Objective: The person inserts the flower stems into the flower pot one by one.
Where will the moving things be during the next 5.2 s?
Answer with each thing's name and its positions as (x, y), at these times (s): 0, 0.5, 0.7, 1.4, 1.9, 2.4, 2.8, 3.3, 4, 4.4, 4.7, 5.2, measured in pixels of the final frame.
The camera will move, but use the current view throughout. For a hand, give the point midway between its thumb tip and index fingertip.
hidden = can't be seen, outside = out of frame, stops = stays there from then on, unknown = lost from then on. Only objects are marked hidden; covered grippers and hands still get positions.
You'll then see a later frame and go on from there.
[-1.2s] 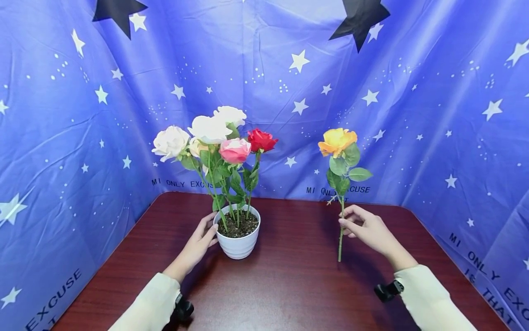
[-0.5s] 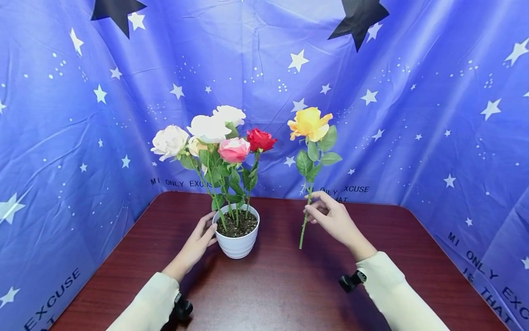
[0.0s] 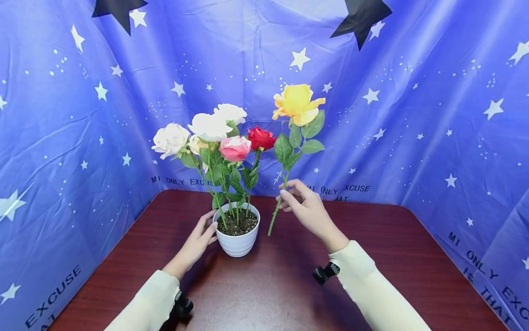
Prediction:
yellow rose with leafy stem: (293, 138) (261, 141) (248, 145) (246, 157) (228, 158) (230, 154) (241, 158) (229, 161) stops
right hand: (284, 192) (259, 192) (253, 194) (248, 200) (244, 202) (246, 206) stops

